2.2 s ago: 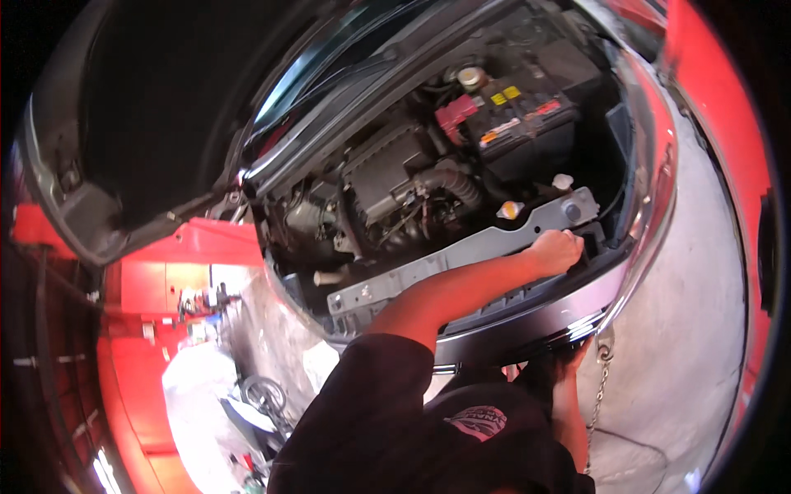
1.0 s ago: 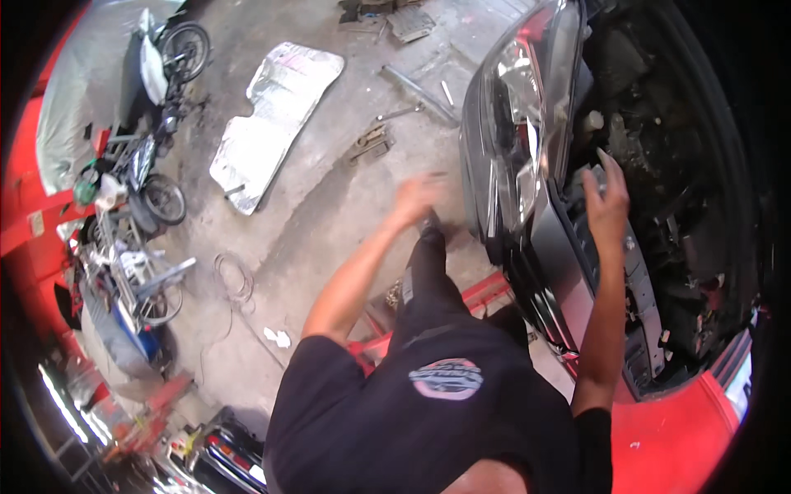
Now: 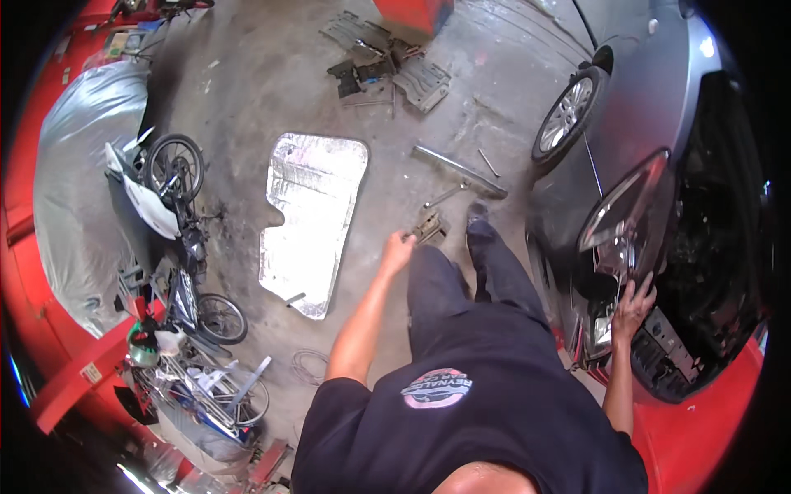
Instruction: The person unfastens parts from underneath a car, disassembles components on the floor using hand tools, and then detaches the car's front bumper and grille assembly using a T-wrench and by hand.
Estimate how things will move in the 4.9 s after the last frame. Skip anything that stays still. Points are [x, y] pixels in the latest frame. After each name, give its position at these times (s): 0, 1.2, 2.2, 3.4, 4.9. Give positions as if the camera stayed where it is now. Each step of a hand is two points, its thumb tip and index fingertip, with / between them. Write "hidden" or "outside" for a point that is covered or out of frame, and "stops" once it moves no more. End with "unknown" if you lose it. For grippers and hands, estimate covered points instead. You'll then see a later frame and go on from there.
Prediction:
metal T-handle wrench: [377, 103] [386, 108] [522, 400] [678, 352] [671, 351]
left hand: [413, 238]/[408, 236] [395, 123]/[390, 122] [494, 383]/[496, 378] [656, 354]/[660, 349] [657, 358]/[660, 354]
right hand: [629, 285]/[647, 273] [703, 340]/[703, 352] [517, 380]/[506, 377] [675, 396]/[678, 394] [667, 378]/[678, 365]

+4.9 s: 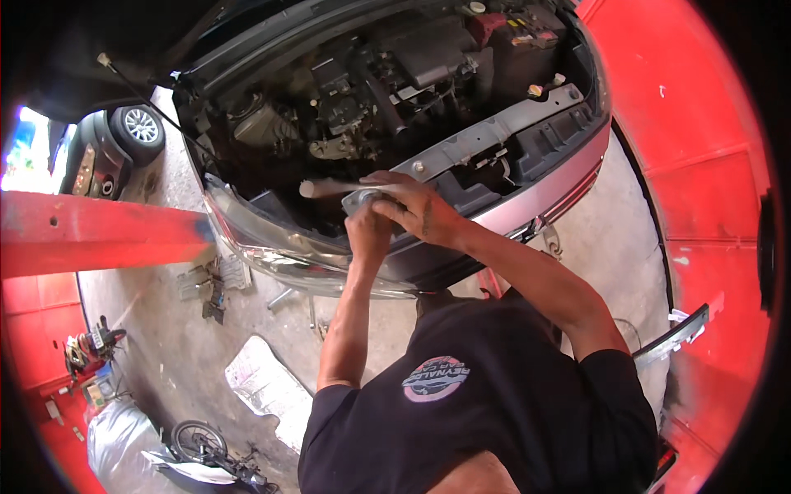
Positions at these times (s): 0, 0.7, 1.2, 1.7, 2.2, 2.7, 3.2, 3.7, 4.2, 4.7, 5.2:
metal T-handle wrench: [361, 194] [352, 190] [386, 159] [619, 94] [617, 85] [611, 98] [614, 94] [613, 86] [612, 81] [612, 76] [615, 85]
left hand: [391, 207]/[389, 200] [380, 202]/[379, 198] [387, 218]/[382, 214] [382, 206]/[381, 201] [542, 126]/[541, 130] [599, 108]/[600, 103] [596, 106]/[591, 102] [599, 97]/[597, 94] [604, 100]/[599, 97] [603, 93]/[598, 91] [613, 101]/[611, 98]
right hand: [378, 209]/[371, 184] [366, 196]/[360, 182] [408, 163]/[400, 157] [611, 95]/[610, 95] [616, 86]/[617, 86] [611, 100]/[613, 93] [622, 77]/[619, 81] [622, 95]/[618, 71] [631, 72]/[618, 70] [637, 110]/[635, 95] [619, 82]/[612, 75]

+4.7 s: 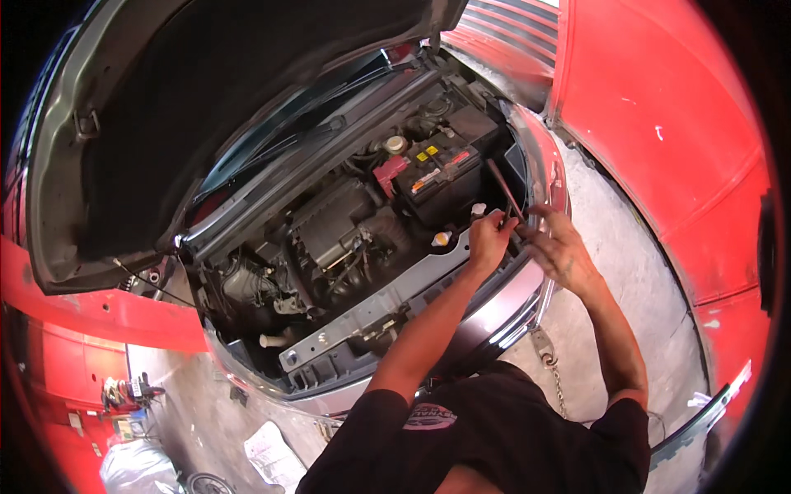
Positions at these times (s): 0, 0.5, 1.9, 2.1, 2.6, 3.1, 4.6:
metal T-handle wrench: [509, 204] [509, 219] [519, 233] [532, 245] [554, 204] [518, 285] [434, 284]
left hand: [514, 224]/[509, 222] [524, 232]/[522, 228] [496, 251]/[496, 245] [496, 260]/[493, 254] [497, 256]/[490, 257] [398, 280]/[402, 279] unknown
right hand: [526, 256]/[526, 232] [491, 228]/[485, 220] [528, 226]/[528, 220] [543, 239]/[543, 233] [564, 201]/[563, 202] [509, 241]/[511, 225] [432, 306]/[435, 299]

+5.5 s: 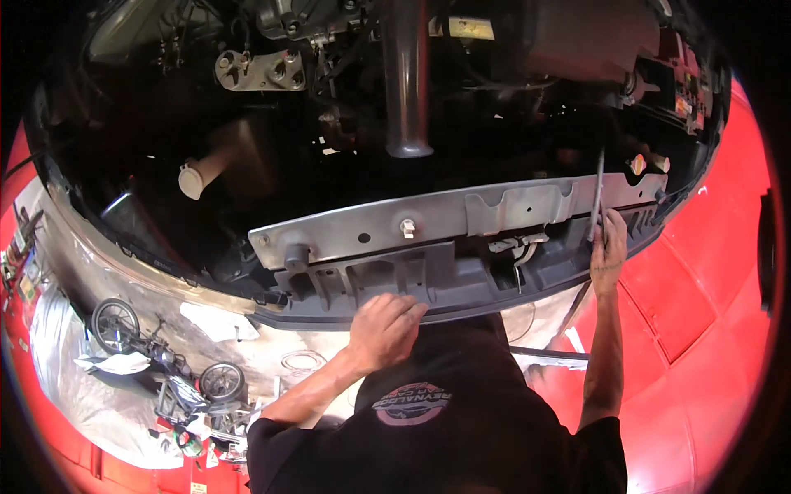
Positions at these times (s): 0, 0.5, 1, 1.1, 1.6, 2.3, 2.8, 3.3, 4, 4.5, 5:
metal T-handle wrench: [598, 222] [595, 227] [597, 229] [598, 227] [621, 226] [640, 237] [590, 293] [703, 229] [704, 153] stops
gray front bumper with grille: [482, 309] [482, 309] [521, 274] [522, 271] [520, 270] [502, 251] [512, 232] [512, 232] [510, 242] [499, 248] [514, 264]
left hand: [414, 320]/[425, 305] [488, 309]/[498, 279] [495, 294]/[501, 266] [498, 292]/[499, 268] [498, 294]/[489, 273] [494, 281]/[479, 267] [609, 297]/[593, 292] [700, 233]/[689, 228] [703, 153]/[707, 147] stops
right hand: [600, 228]/[604, 213] [605, 247]/[606, 230] [602, 246]/[602, 237] [604, 243]/[603, 234] [625, 240]/[629, 231] [632, 240]/[632, 231] [561, 311]/[576, 293] [656, 226]/[655, 216] [667, 117]/[657, 107] [650, 73]/[642, 66] [659, 91]/[651, 82]

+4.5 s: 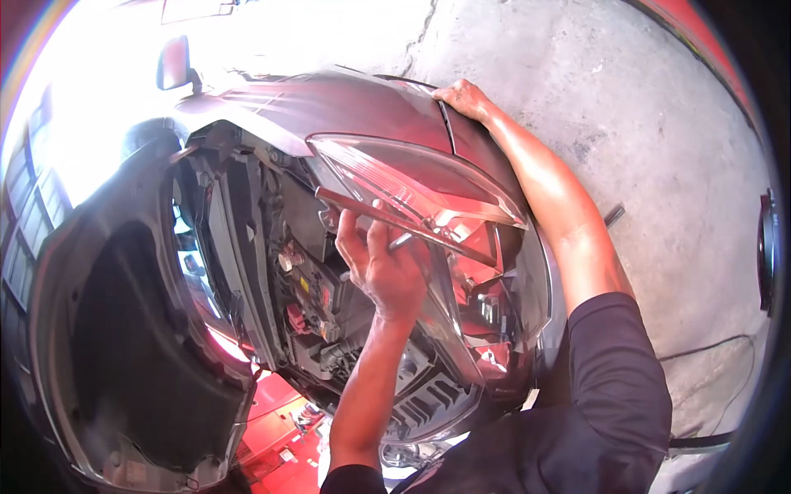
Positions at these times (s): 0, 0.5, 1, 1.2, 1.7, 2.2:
metal T-handle wrench: [393, 242] [404, 232] [400, 265] [360, 385] [388, 401] [388, 386]
gray front bumper with grille: [501, 395] [511, 407] [496, 395] [497, 408] [482, 391] [469, 403]
left hand: [389, 236]/[379, 204] [397, 230]/[388, 205] [421, 260]/[403, 245] [382, 407]/[379, 388] [418, 433]/[410, 427] [431, 435]/[428, 429]
right hand: [436, 93]/[436, 95] [449, 96]/[448, 96] [549, 286]/[538, 263] [477, 394]/[469, 369] [426, 418]/[417, 410] [398, 395]/[391, 389]

